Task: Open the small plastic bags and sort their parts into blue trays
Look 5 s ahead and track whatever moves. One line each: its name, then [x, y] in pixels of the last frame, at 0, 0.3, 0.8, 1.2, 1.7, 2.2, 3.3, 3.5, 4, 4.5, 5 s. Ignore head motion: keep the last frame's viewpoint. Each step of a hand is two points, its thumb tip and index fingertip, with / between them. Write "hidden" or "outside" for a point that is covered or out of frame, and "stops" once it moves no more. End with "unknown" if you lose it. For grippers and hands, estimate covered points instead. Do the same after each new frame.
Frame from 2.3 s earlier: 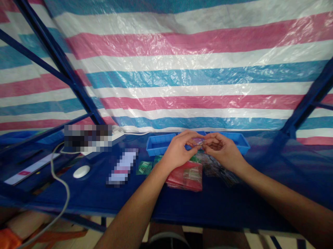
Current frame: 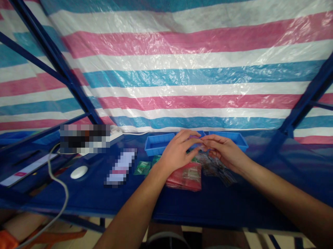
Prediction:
small clear plastic bag: [201, 143] [200, 144] [214, 140] hidden hidden hidden hidden hidden hidden hidden hidden
small clear plastic bag: hidden hidden hidden [205, 159] [203, 149] [202, 154] [201, 149] [200, 147] [200, 146] [200, 144] [197, 145]
left hand: [199, 149]/[205, 144] [199, 143]/[200, 140] [192, 142]/[195, 137] [192, 143]/[195, 138] [193, 143]/[197, 138] [195, 144]/[198, 142] [199, 148]/[202, 139] [199, 146]/[202, 139] [199, 148]/[201, 141] [196, 151]/[203, 139] [201, 150]/[203, 136]
right hand: [205, 141]/[203, 140] [203, 144]/[200, 142] [215, 141]/[214, 137] [207, 168]/[200, 159] [207, 150]/[207, 149] [206, 154]/[208, 155] [201, 150]/[199, 144] [201, 149]/[200, 143] [202, 147]/[202, 141] [203, 146]/[203, 141] [203, 143]/[203, 141]

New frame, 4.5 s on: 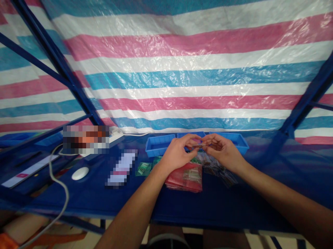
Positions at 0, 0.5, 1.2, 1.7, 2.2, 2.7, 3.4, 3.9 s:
left hand: [197, 151]/[203, 140] [201, 150]/[203, 136] [201, 147]/[202, 140] [204, 151]/[204, 136] [199, 147]/[203, 142] stops
right hand: [203, 147]/[203, 142] [204, 144]/[204, 142] [204, 145]/[202, 144] [207, 139]/[205, 142] [206, 141]/[202, 139] [203, 146]/[202, 144] [206, 142]/[205, 138] [204, 143]/[206, 144]

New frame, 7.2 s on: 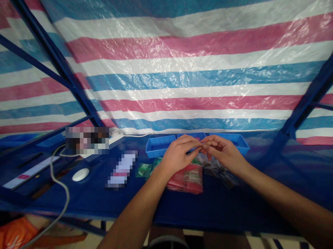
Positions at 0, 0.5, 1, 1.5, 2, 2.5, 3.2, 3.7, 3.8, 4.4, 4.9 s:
small clear plastic bag: [202, 147] [201, 147] [201, 147] [202, 147] [201, 145] [220, 139] hidden hidden hidden hidden hidden
small clear plastic bag: hidden hidden hidden hidden hidden hidden [205, 159] [198, 143] [196, 142] [199, 147] [202, 145]
left hand: [201, 150]/[205, 148] [199, 150]/[203, 148] [200, 149]/[201, 147] [201, 147]/[203, 144] [198, 145]/[197, 129] [188, 141]/[190, 139] [189, 142]/[191, 141] [198, 144]/[198, 140] [196, 143]/[195, 139] [196, 152]/[200, 139] [200, 150]/[206, 138]
right hand: [204, 147]/[202, 143] [203, 148]/[201, 145] [204, 146]/[200, 145] [204, 146]/[204, 148] [205, 143]/[204, 143] [222, 134]/[221, 134] [210, 161]/[204, 161] [200, 142]/[198, 141] [198, 143]/[197, 140] [199, 150]/[198, 145] [204, 147]/[204, 142]

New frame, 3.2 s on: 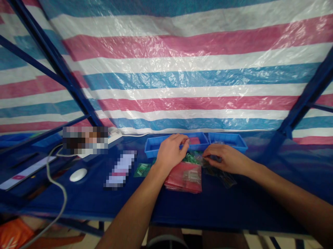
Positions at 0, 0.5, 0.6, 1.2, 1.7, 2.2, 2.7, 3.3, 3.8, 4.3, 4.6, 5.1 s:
small clear plastic bag: [204, 158] [197, 143] [195, 141] [198, 147] [201, 145] [202, 149] [200, 145] [199, 147] [201, 149] [202, 144] [200, 148] [203, 147]
left hand: [188, 142]/[190, 141] [197, 144]/[197, 140] [195, 142]/[194, 139] [195, 151]/[199, 139] [199, 150]/[205, 138] [201, 151]/[204, 150] [199, 145]/[199, 136] [199, 148]/[200, 147] [199, 150]/[203, 147] [201, 149]/[203, 145] [199, 145]/[197, 146] [203, 152]/[206, 145]
right hand: [208, 160]/[203, 160] [199, 142]/[197, 141] [196, 143]/[196, 140] [198, 150]/[197, 145] [202, 147]/[203, 142] [204, 143]/[201, 143] [202, 147]/[201, 143] [204, 142]/[200, 144] [204, 146]/[203, 146] [207, 141]/[203, 142] [201, 151]/[199, 150] [205, 143]/[209, 150]

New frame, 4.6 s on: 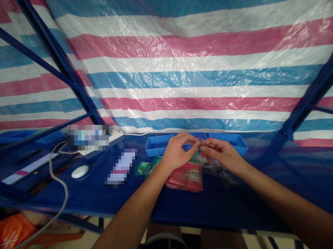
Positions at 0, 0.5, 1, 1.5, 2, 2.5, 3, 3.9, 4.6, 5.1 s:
small clear plastic bag: [201, 147] [204, 146] [201, 138] [218, 130] hidden hidden hidden hidden hidden hidden
small clear plastic bag: hidden hidden hidden hidden [200, 158] [202, 148] [202, 146] [200, 142] [203, 145] [203, 146]
left hand: [200, 145]/[198, 145] [204, 151]/[207, 144] [198, 139]/[195, 130] [193, 140]/[194, 135] [194, 143]/[193, 145] [198, 146]/[200, 141] [201, 147]/[202, 141] [202, 148]/[204, 136] [203, 147]/[203, 147] [205, 154]/[209, 144]
right hand: [202, 150]/[200, 149] [206, 142]/[210, 150] [207, 140]/[206, 138] [221, 133]/[220, 131] [202, 163]/[196, 161] [207, 150]/[203, 149] [204, 148]/[204, 143] [205, 146]/[204, 149] [206, 145]/[203, 142] [206, 145]/[205, 140]

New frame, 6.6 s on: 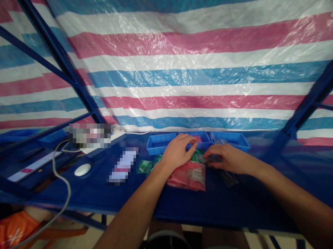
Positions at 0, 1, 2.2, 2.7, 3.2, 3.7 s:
small clear plastic bag: [205, 160] [201, 147] [202, 144] [203, 141] [203, 143] [201, 144]
left hand: [198, 145]/[198, 144] [202, 145]/[203, 142] [200, 150]/[202, 140] [202, 146]/[201, 137] [202, 143]/[202, 136] [202, 145]/[201, 143]
right hand: [210, 165]/[204, 160] [206, 148]/[205, 142] [203, 147]/[204, 140] [206, 144]/[207, 137] [207, 145]/[207, 143] [204, 148]/[204, 143]

